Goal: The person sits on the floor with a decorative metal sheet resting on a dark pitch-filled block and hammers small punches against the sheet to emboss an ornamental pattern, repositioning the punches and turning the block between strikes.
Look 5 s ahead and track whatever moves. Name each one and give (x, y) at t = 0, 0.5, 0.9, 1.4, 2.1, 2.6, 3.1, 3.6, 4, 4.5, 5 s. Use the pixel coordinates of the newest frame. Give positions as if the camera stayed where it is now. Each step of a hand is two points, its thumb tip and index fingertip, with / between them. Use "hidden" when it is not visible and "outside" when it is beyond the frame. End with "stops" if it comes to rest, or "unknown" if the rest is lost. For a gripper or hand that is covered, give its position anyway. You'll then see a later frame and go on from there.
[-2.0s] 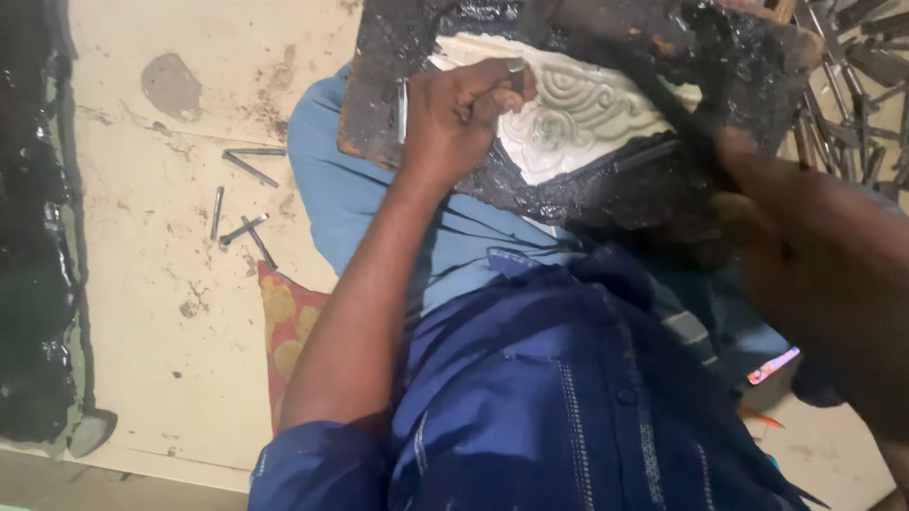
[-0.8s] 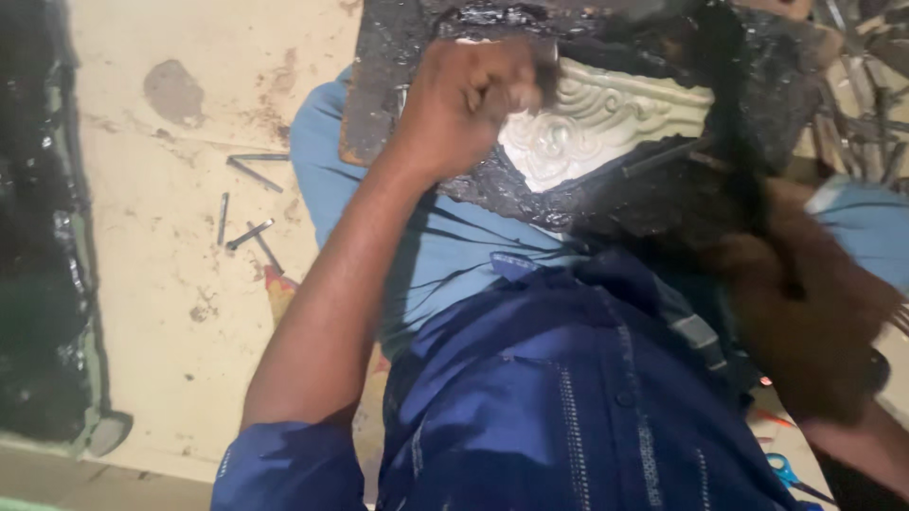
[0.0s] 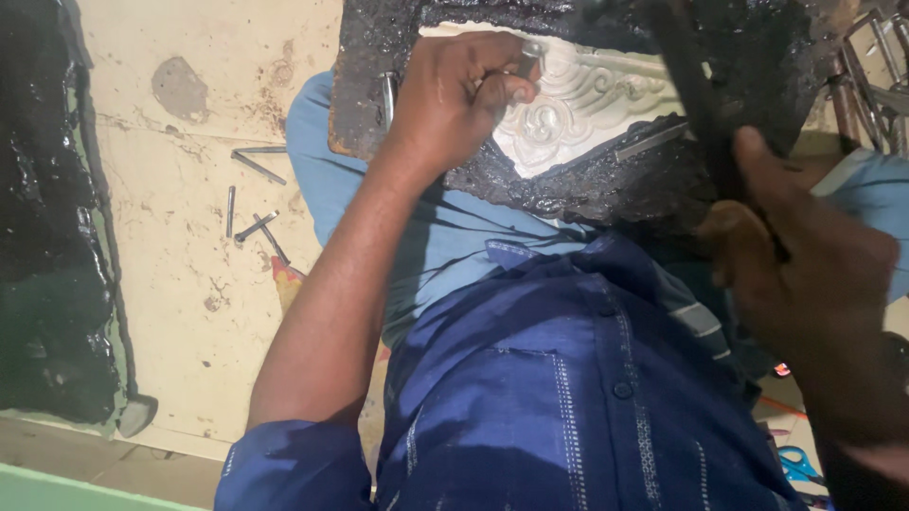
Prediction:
dark-handled hammer: (703, 106) (807, 129) (638, 113) (760, 143) (678, 137) (642, 151) (649, 138) (656, 130) (625, 123) (646, 107) outside
pitch block with embossed metal sheet: (571, 99) (571, 99) (571, 99) (571, 99) (571, 99) (571, 99) (571, 99) (571, 99) (571, 99) (571, 99) (575, 75)
small steel punch: (531, 60) (541, 69) (539, 82) (551, 84) (546, 97) (538, 105) (536, 97) (536, 88) (523, 81) (509, 76) (458, 213)
left hand: (538, 84)/(525, 69) (542, 91)/(528, 77) (534, 88)/(530, 91) (520, 88)/(521, 93) (517, 96)/(530, 96) (521, 105)/(525, 99) (514, 98)/(516, 91) (515, 98)/(523, 89) (517, 95)/(510, 93) (508, 93)/(508, 73) (463, 205)/(465, 221)
right hand: (729, 218)/(743, 146) (707, 230)/(720, 168) (710, 225)/(723, 169) (711, 234)/(716, 197) (715, 255)/(737, 215) (695, 261)/(701, 230) (699, 249)/(718, 211) (700, 244)/(710, 220) (691, 228)/(702, 189) (708, 222)/(721, 181) outside

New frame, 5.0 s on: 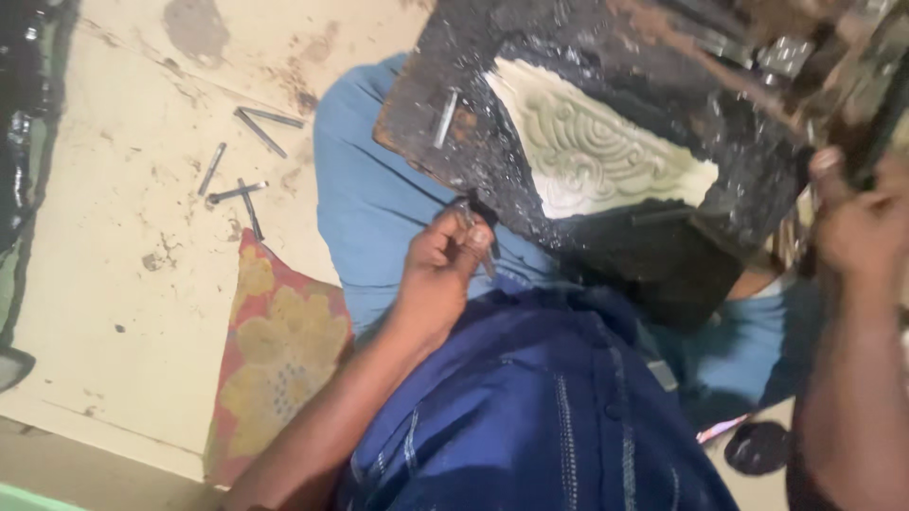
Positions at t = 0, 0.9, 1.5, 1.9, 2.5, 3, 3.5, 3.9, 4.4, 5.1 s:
dark-handled hammer: (878, 128) (602, 296) (672, 285) (769, 210) (752, 124) (782, 104) (786, 118) (703, 127) (706, 150) (798, 208)
pitch block with embossed metal sheet: (596, 149) (596, 137) (599, 115) stops
small steel punch: (477, 238) (506, 31) (521, 28) (571, 9) (616, 16) (618, 28) (630, 41) (633, 54) (644, 65) (357, 123)
left hand: (484, 233)/(480, 247) (525, 37)/(524, 42) (537, 61)/(540, 11) (589, 48)/(584, 32) (608, 46)/(614, 22) (578, 45)/(608, 36) (598, 46)/(610, 35) (602, 58)/(622, 52) (599, 56)/(634, 58) (371, 121)/(371, 138)
right hand: (826, 163)/(831, 150) (618, 363)/(607, 324) (691, 359)/(695, 334) (765, 317)/(780, 272) (773, 259)/(795, 184) (755, 207)/(767, 181) (758, 210)/(784, 167) (717, 245)/(745, 215) (702, 253)/(713, 230) (731, 280)/(737, 271)

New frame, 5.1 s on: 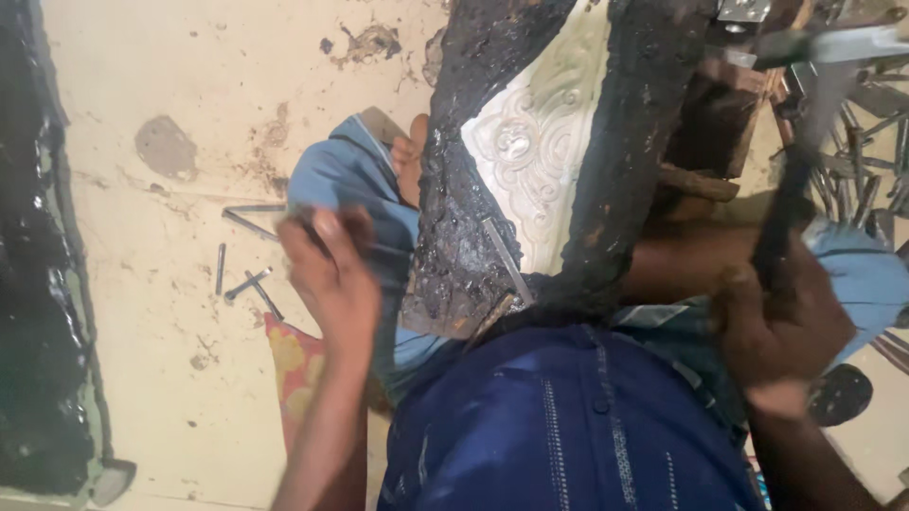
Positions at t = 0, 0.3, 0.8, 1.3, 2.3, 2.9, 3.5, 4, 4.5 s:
dark-handled hammer: (798, 163) (689, 143) (654, 220) (683, 232) (721, 209) (722, 202) (734, 241) (799, 167) (779, 117)
pitch block with embossed metal sheet: (543, 142) (540, 141) (574, 141) (576, 171) stops
small steel punch: (305, 227) (387, 240) (390, 145) (237, 203) hidden (249, 199) stops
slim steel punch: (220, 268) (220, 268) (220, 268) (220, 268) (220, 268) (220, 268) (148, 237) (588, 75) (593, 81)
left hand: (325, 208)/(334, 218) (405, 238)/(400, 238) (397, 138)/(390, 132) (262, 192)/(257, 188) (272, 194)/(268, 170) (194, 282)/(190, 271) (177, 231)/(155, 217) (590, 91)/(591, 71) (591, 88)/(591, 74)
right hand: (741, 258)/(747, 243) (671, 250)/(670, 228) (672, 302)/(669, 288) (699, 308)/(692, 291) (718, 284)/(724, 262) (714, 281)/(707, 251) (753, 322)/(753, 281) (814, 296)/(838, 223) (802, 235)/(814, 148)

